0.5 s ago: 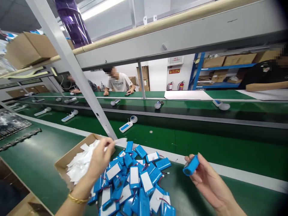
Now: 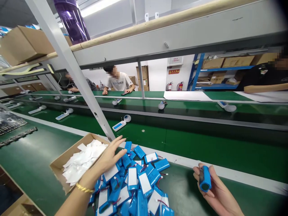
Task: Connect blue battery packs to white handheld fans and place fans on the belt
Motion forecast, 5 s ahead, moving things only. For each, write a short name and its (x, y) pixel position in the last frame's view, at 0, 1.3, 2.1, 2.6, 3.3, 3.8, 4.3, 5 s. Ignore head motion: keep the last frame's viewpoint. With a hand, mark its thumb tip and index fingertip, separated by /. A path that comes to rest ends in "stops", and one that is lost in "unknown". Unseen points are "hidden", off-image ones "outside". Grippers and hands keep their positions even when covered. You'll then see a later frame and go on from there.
blue battery pack: (205, 178) (201, 163) hidden hidden (201, 143) (176, 151) (175, 155) (151, 135)
white handheld fan: outside outside (273, 117) (275, 123) (203, 130) (183, 134) (181, 136) (153, 129)
left hand: (125, 149)/(125, 139) (156, 164)/(162, 157) (262, 140)/(260, 132) (233, 134)/(227, 127) (182, 140)/(186, 132) (174, 139)/(180, 139) (172, 137)/(181, 139) (155, 126)/(153, 126)
right hand: (207, 166)/(200, 165) (197, 153)/(193, 159) unknown

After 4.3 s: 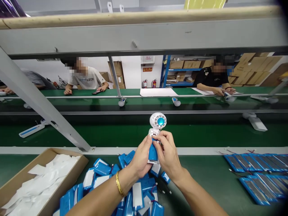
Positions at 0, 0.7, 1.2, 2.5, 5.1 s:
blue battery pack: (153, 152) (130, 136) (5, 141) stops
white handheld fan: (155, 135) (132, 129) (52, 127) stops
blue battery pack: (156, 170) (155, 168) (158, 155) (166, 168) (226, 127)
white handheld fan: (255, 121) (255, 121) (255, 121) (255, 121) (187, 119)
left hand: (150, 135)/(157, 135) (134, 126)/(132, 126) (156, 157)/(158, 158) (161, 158)/(160, 164) (190, 121)/(184, 118)
right hand: (157, 142)/(152, 138) (164, 170)/(152, 163) (159, 160)/(157, 154) (168, 155)/(160, 150) (227, 127)/(227, 129)

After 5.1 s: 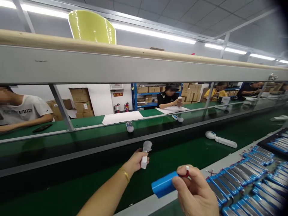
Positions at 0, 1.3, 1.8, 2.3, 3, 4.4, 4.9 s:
blue battery pack: (165, 184) outside (73, 207) outside stops
white handheld fan: (145, 155) (102, 212) (70, 200) outside stops
left hand: (150, 155)/(147, 150) (116, 182)/(120, 185) (84, 185)/(83, 179) outside outside unknown
right hand: (172, 176)/(176, 173) outside/(116, 194) unknown

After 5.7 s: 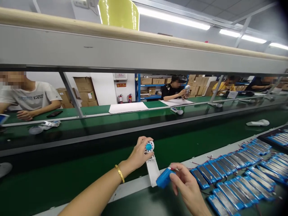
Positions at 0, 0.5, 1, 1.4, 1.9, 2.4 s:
blue battery pack: (165, 178) outside (97, 204) (92, 181) outside outside
white handheld fan: (152, 163) outside (86, 200) (87, 176) outside outside
left hand: (152, 153)/(153, 141) (139, 174)/(140, 156) (114, 163)/(114, 147) (99, 157)/(98, 149) outside outside
right hand: (171, 172)/(169, 168) (140, 197)/(135, 194) (114, 202)/(113, 181) outside outside outside

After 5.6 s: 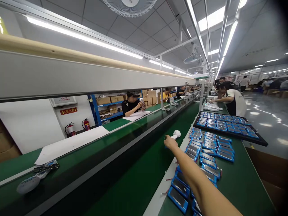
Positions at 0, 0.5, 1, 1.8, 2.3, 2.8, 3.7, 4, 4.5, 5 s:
right hand: (164, 140)/(166, 138) (161, 144)/(162, 142) outside unknown

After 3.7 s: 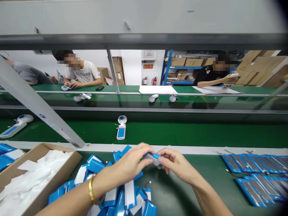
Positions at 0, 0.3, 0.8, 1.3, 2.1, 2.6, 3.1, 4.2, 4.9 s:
blue battery pack: (153, 159) (154, 153) (159, 161) (160, 166) (154, 169) (160, 157) (157, 162) (215, 160) (225, 162)
blue battery pack: hidden hidden hidden hidden hidden hidden hidden (153, 155) (164, 164)
white adhesive backing paper: (152, 160) (152, 152) hidden hidden (151, 167) (49, 165) hidden hidden hidden
left hand: (151, 156)/(154, 152) (153, 147)/(150, 147) (163, 164)/(154, 161) (161, 167)/(156, 165) (155, 163)/(150, 167) (46, 166)/(46, 169) (111, 154)/(112, 149) (153, 151)/(152, 154) (165, 152)/(160, 149)
right hand: (158, 158)/(156, 159) (164, 158)/(158, 143) (161, 159)/(158, 148) (161, 163)/(157, 152) (157, 162)/(152, 150) (166, 147)/(162, 143) (162, 155)/(159, 150) (211, 152)/(204, 149) (168, 160)/(159, 155)

